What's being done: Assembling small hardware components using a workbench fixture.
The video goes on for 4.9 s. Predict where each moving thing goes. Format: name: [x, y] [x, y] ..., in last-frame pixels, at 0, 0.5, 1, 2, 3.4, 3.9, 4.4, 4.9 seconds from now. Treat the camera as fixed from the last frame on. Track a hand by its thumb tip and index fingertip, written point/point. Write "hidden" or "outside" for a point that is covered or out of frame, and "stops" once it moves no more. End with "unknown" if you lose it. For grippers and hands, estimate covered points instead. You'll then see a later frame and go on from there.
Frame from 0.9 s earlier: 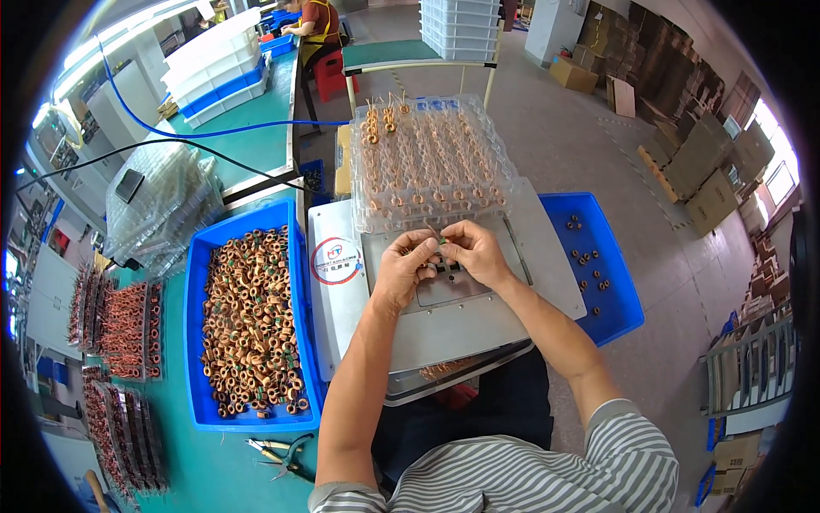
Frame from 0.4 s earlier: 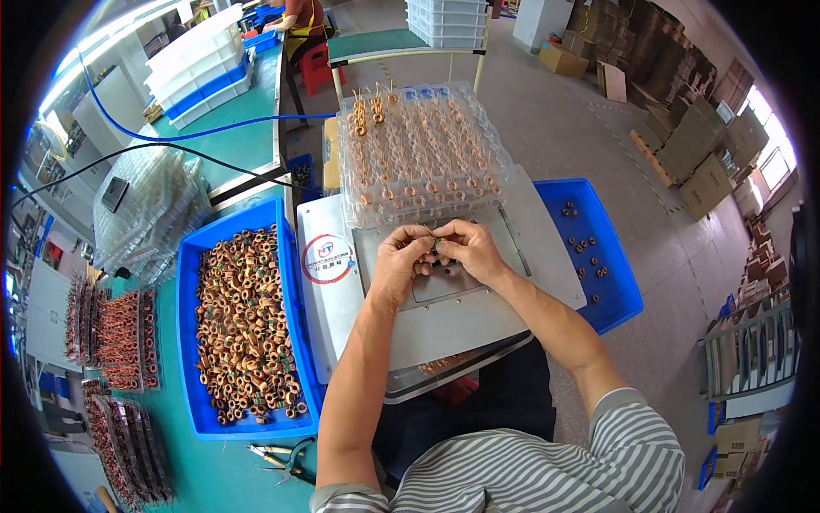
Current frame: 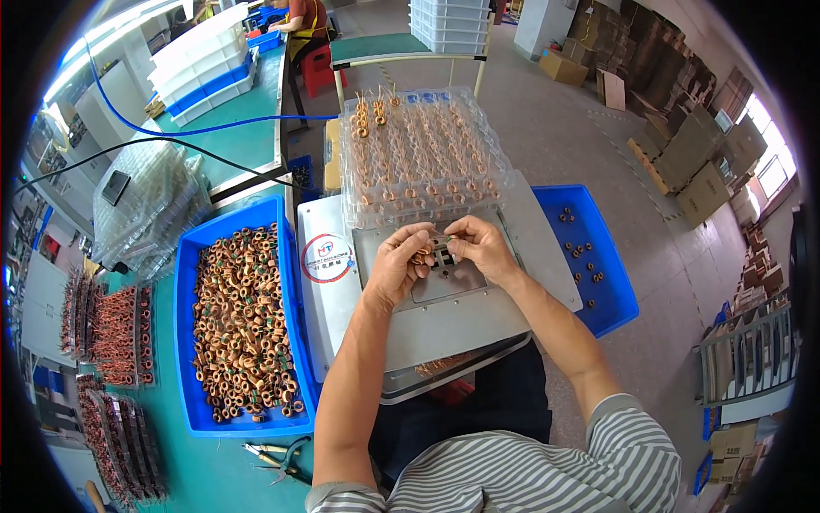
bunch of copper-wound ring coils: [422, 255] [396, 255] [390, 257] [380, 261] [385, 224] [370, 230] [351, 254] hidden
copper-wound ring coil: [442, 240] [439, 250] [424, 258] [402, 264] hidden hidden hidden hidden
small metal piece: hidden hidden hidden hidden hidden hidden [385, 208] [433, 273]
left hand: [422, 233]/[429, 227] [395, 231]/[403, 229] [390, 233]/[397, 232] [376, 237]/[386, 239] [379, 206]/[392, 212] [370, 206]/[377, 212] [337, 232]/[349, 237] [295, 272]/[303, 253]
right hand: [449, 244]/[447, 235] [447, 250]/[444, 242] [432, 255]/[426, 249] [417, 268]/[412, 268] [390, 99]/[391, 97] [369, 85]/[373, 91] [385, 192]/[383, 189] [428, 265]/[425, 260]

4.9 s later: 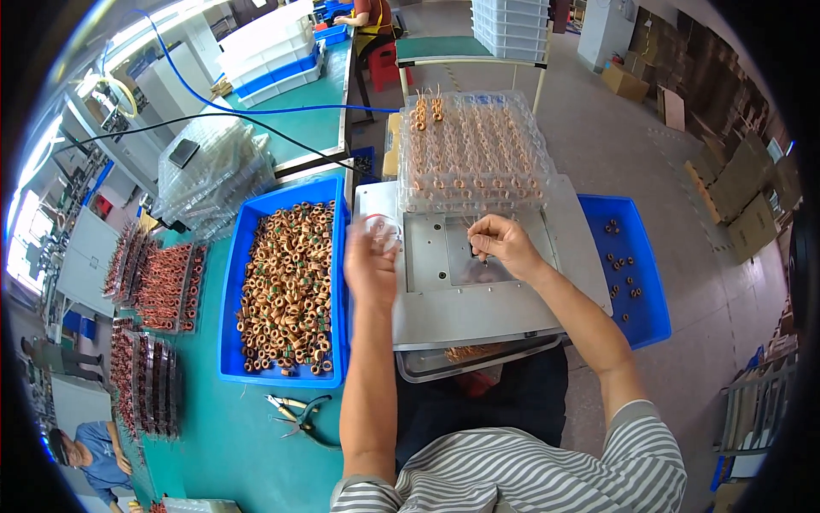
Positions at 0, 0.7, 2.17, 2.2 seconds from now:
small metal piece: [474, 249] [507, 226] [488, 239] [490, 239]
left hand: [348, 232]/[358, 219] [503, 218]/[495, 207] [484, 244]/[483, 235] [485, 244]/[484, 235]
right hand: [469, 240]/[468, 236] [511, 230]/[512, 225] [493, 246]/[495, 241] [494, 246]/[495, 242]

